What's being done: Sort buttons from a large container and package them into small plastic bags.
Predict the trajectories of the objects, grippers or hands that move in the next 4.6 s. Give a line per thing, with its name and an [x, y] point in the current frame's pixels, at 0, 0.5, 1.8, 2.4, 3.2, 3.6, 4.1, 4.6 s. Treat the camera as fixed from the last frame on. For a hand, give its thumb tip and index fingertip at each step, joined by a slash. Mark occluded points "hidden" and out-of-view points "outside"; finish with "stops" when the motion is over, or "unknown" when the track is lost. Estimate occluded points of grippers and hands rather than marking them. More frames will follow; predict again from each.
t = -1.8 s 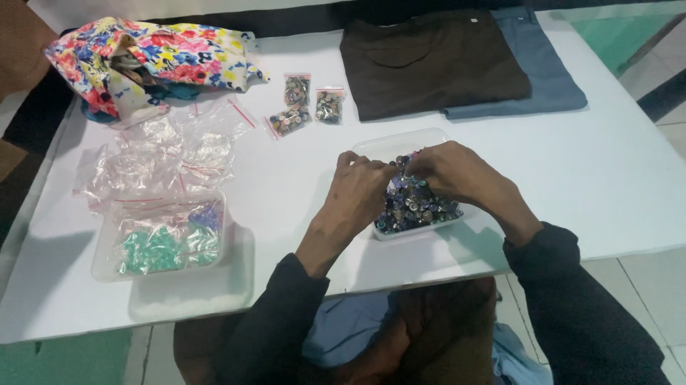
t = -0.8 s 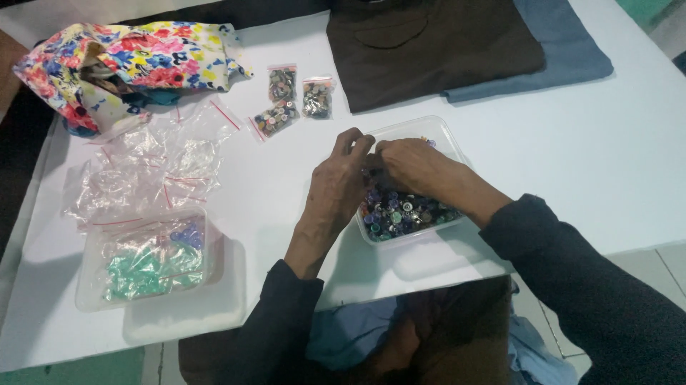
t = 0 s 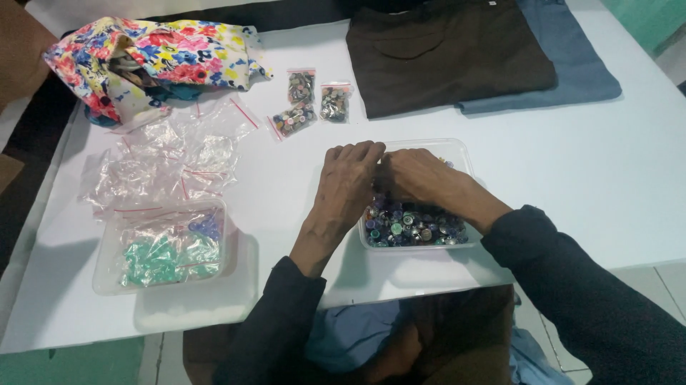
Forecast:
left hand: [365, 175]/[382, 155] [378, 181]/[387, 179] [393, 171]/[392, 163] [400, 174]/[402, 161] [392, 171]/[393, 166] [386, 168]/[388, 163] [383, 161]/[384, 154] [399, 182]/[403, 167]
right hand: [391, 181]/[392, 185] [415, 175]/[406, 171] [401, 187]/[397, 184] [410, 167]/[402, 169] [406, 172]/[403, 169] [397, 188]/[396, 187] [400, 199]/[395, 200] [408, 165]/[403, 167]

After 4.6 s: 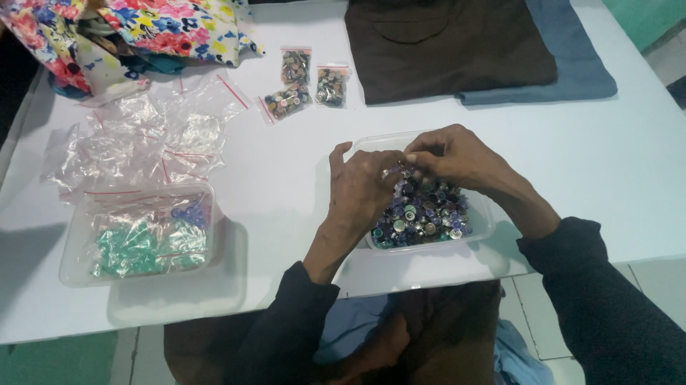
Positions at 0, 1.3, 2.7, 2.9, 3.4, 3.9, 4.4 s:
small bunch of purple buttons: hidden [407, 162] [290, 196] [289, 198] [292, 204] [295, 210] [295, 210]
left hand: [397, 174]/[402, 159] [402, 163]/[406, 156] [281, 203]/[282, 180] [284, 206]/[284, 183] [358, 189]/[364, 172] [376, 165]/[385, 159] [377, 167]/[389, 163]
right hand: [409, 157]/[403, 159] [405, 160]/[397, 151] [296, 203]/[293, 185] [296, 201]/[294, 180] [396, 173]/[388, 170] [397, 171]/[396, 172] [394, 171]/[387, 169]

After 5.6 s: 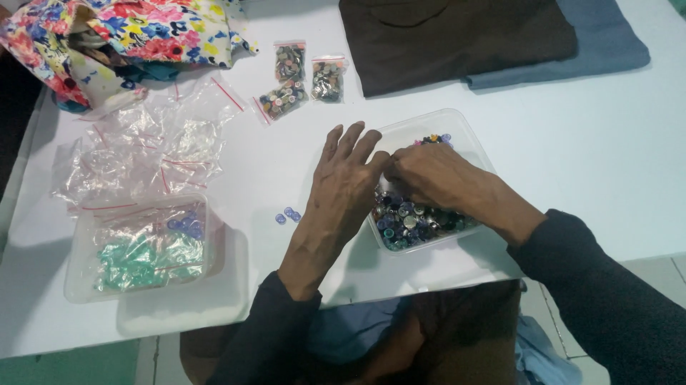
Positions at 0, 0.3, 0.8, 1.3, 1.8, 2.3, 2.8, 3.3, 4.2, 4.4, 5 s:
small bunch of purple buttons: [288, 216] [288, 216] [288, 216] [288, 216] [288, 216] [288, 216] [288, 216] [288, 216] [288, 216] [288, 216] [308, 214]
small bunch of purple buttons: hidden hidden hidden hidden hidden [434, 155] [431, 159] [432, 149] [335, 205] [318, 215] [315, 217]
left hand: [367, 170]/[386, 164] [367, 163]/[384, 159] [371, 174]/[389, 161] [405, 162]/[406, 169] [399, 161]/[408, 153] [425, 161]/[437, 147] [420, 159]/[430, 145] [422, 151]/[428, 134] [308, 227]/[311, 222] [308, 225]/[309, 215] [310, 225]/[309, 204]
right hand: [399, 181]/[392, 178] [388, 170]/[390, 170] [402, 163]/[407, 158] [430, 175]/[441, 177] [438, 155]/[432, 147] [439, 147]/[426, 158] [439, 153]/[425, 151] [440, 154]/[429, 138] [324, 219]/[315, 209] [320, 218]/[312, 206] [312, 223]/[313, 202]

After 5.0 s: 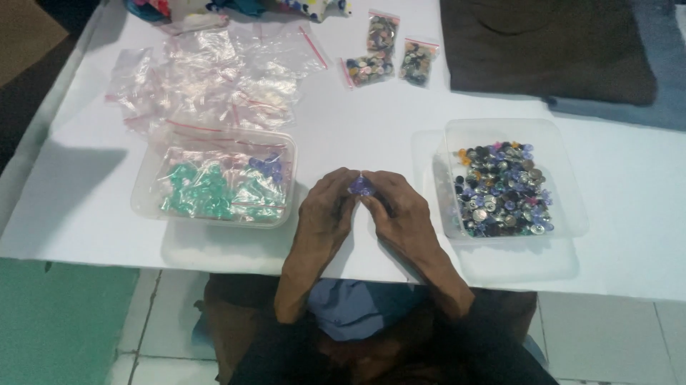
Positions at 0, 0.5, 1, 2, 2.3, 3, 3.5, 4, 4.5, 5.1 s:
small bunch of purple buttons: hidden hidden hidden hidden [527, 178] [535, 172] [529, 174] [514, 214] [370, 223] [371, 234]
left hand: [356, 196]/[361, 175] [364, 201]/[373, 175] [468, 194]/[476, 194] [487, 203]/[491, 207] [526, 180]/[534, 178] [533, 173]/[540, 162] [522, 178]/[537, 164] [500, 230]/[511, 219] [367, 236]/[369, 221] [374, 240]/[363, 207]
right hand: [360, 194]/[364, 174] [377, 219]/[380, 188] [482, 192]/[479, 190] [525, 180]/[512, 166] [547, 180]/[529, 166] [558, 173]/[532, 158] [546, 180]/[528, 160] [511, 235]/[516, 211] [383, 234]/[377, 227] [385, 241]/[387, 206]

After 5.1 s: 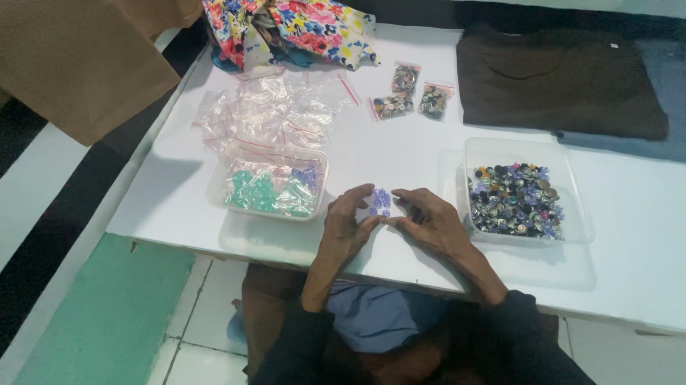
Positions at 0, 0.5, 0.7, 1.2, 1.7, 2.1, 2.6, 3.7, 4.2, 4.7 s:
small clear zip bag: hidden hidden hidden hidden hidden hidden [336, 125] [388, 203] [412, 199] [391, 193]
left hand: [382, 218]/[373, 188] [384, 218]/[380, 187] [379, 214]/[373, 181] [380, 210]/[375, 185] [387, 209]/[376, 183] [363, 206]/[369, 184] [362, 201]/[366, 184] [385, 202]/[369, 177] [415, 222]/[411, 215] [389, 227]/[393, 210]
right hand: [391, 217]/[395, 189] [383, 218]/[384, 179] [379, 218]/[379, 172] [382, 214]/[381, 176] [387, 214]/[396, 172] [355, 145]/[351, 139] [337, 125]/[338, 123] [404, 214]/[399, 217] [418, 232]/[411, 225] [419, 232]/[404, 223]

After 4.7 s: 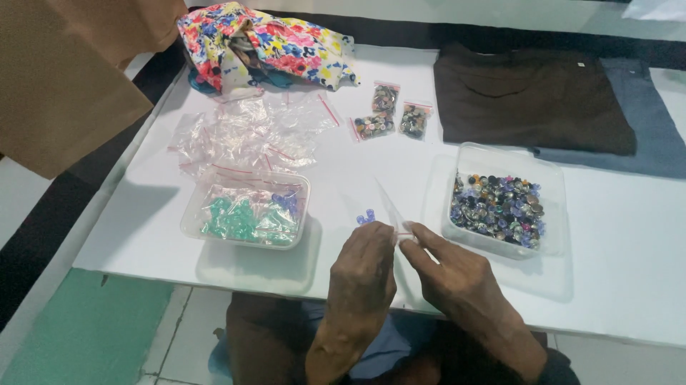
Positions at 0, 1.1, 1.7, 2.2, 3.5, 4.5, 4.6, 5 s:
small clear zip bag: [391, 214] [379, 228] [369, 227] [343, 213] [351, 212] [346, 211] [347, 211] [339, 210]
pinch of purple buttons: hidden hidden hidden [377, 211] [356, 201] [344, 227] [347, 228] [337, 225]
pinch of purple buttons: hidden hidden hidden hidden hidden [379, 193] [361, 190] [340, 223]
left hand: [391, 248]/[395, 231] [368, 253]/[388, 251] [356, 230]/[367, 228] [332, 215]/[338, 212] [352, 211]/[352, 212] [342, 208]/[340, 207] [342, 208]/[341, 206] [336, 208]/[332, 206]
right hand: [422, 252]/[406, 243] [427, 260]/[401, 236] [389, 232]/[367, 224] [378, 229]/[376, 218] [360, 205]/[347, 191] [378, 196]/[372, 186] [362, 192]/[354, 183] [373, 190]/[366, 179]

